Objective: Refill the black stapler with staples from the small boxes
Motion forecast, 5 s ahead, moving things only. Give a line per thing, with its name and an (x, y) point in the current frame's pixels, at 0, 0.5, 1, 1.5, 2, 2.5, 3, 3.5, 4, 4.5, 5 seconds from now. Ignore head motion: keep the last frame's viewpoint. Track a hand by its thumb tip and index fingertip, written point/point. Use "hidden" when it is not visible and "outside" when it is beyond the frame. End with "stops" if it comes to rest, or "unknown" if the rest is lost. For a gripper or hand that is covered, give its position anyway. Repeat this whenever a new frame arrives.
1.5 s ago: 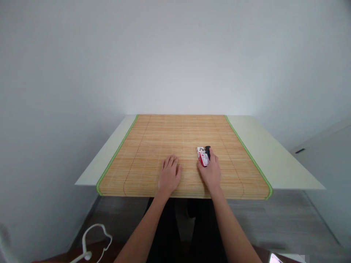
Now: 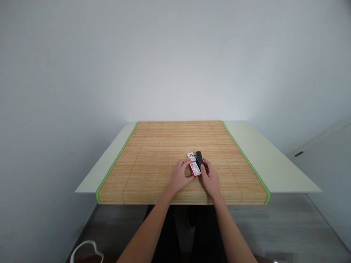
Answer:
black stapler: (200, 161) (199, 162) (199, 162) (199, 161) (200, 162) (200, 162) (200, 162) (199, 161) (192, 161) (185, 160) (196, 161)
red and white staple box: (195, 169) (188, 166) (174, 149) (170, 151) (167, 151) stops
small white box with a dark picture: (191, 156) (191, 156) (191, 156) (191, 156) (191, 156) (191, 156) (186, 151) (176, 148) stops
left hand: (195, 175)/(195, 162) (191, 172)/(187, 160) (178, 154)/(173, 146) (172, 157)/(167, 147) (168, 156)/(166, 149) (165, 154)/(163, 150) (187, 155)/(187, 148) (186, 162)/(188, 158) (182, 168)/(180, 161) (181, 166)/(179, 164) (180, 166)/(179, 164)
right hand: (204, 167)/(204, 159) (204, 167)/(203, 159) (204, 167)/(203, 160) (199, 169)/(203, 159) (200, 169)/(203, 159) (200, 169)/(202, 159) (201, 169)/(203, 159) (201, 168)/(201, 159) (197, 164)/(192, 157) (182, 162)/(181, 158) (213, 158)/(210, 155)

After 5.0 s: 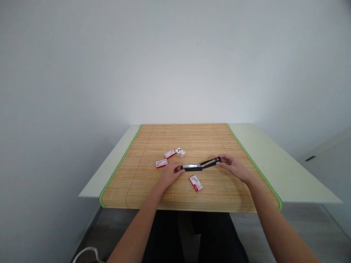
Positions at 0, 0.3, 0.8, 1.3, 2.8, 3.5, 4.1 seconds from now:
left hand: (185, 171)/(184, 169) (183, 170)/(182, 164) (190, 186)/(193, 178) (189, 187)/(189, 178) (184, 168)/(184, 164) stops
right hand: (219, 164)/(216, 159) (222, 169)/(225, 161) (212, 198)/(203, 188) (208, 194)/(198, 184) (193, 167)/(191, 167) (190, 163)/(189, 166) (193, 163)/(194, 167)

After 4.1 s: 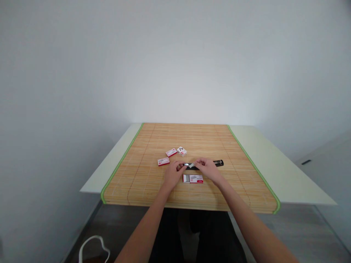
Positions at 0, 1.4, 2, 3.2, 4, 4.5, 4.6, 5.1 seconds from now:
red and white staple box: (195, 178) (191, 179) (192, 179) (186, 179) stops
silver strip of staples: (189, 165) (187, 177) (187, 178) hidden hidden hidden hidden hidden
left hand: (186, 167)/(186, 163) (184, 183)/(185, 174) stops
right hand: (195, 163)/(195, 166) (187, 175)/(188, 177) (188, 175)/(189, 177) (188, 178)/(185, 178) stops

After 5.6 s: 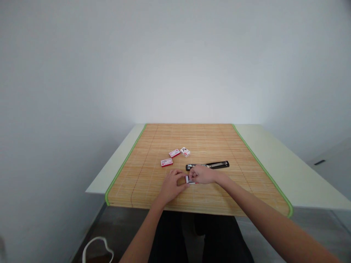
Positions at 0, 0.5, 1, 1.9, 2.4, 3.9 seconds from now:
black stapler: (207, 166) (207, 166) (207, 166) (207, 166) (207, 166) (197, 167)
red and white staple box: (190, 180) (190, 180) (199, 179) (196, 180) stops
left hand: (188, 185)/(189, 177) (189, 185)/(189, 177) (190, 185)/(190, 176) (192, 185)/(193, 177) (187, 173)/(185, 165) (190, 172)/(189, 167)
right hand: (194, 181)/(191, 182) (193, 179)/(192, 180) (206, 185)/(204, 178) (200, 185)/(198, 181) (226, 175)/(228, 173) (204, 170)/(201, 164)

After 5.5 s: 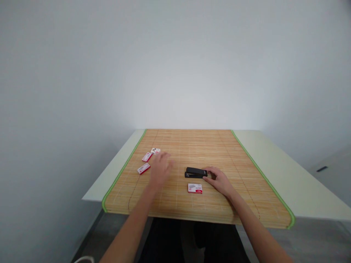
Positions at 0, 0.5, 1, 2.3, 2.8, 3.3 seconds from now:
black stapler: (196, 172) (196, 172) (196, 171) (179, 172) (155, 165) (156, 167)
red and white staple box: (195, 188) (175, 174) (151, 156) (150, 163) stops
left hand: (173, 163)/(173, 156) (174, 178)/(177, 179) (153, 160)/(153, 158) (169, 173)/(169, 170) (155, 171)/(155, 168) (158, 172)/(156, 167)
right hand: (206, 178)/(204, 171) (206, 178)/(204, 171) (206, 178)/(204, 171) (179, 181)/(180, 171) (158, 172)/(158, 170) (191, 181)/(189, 171)

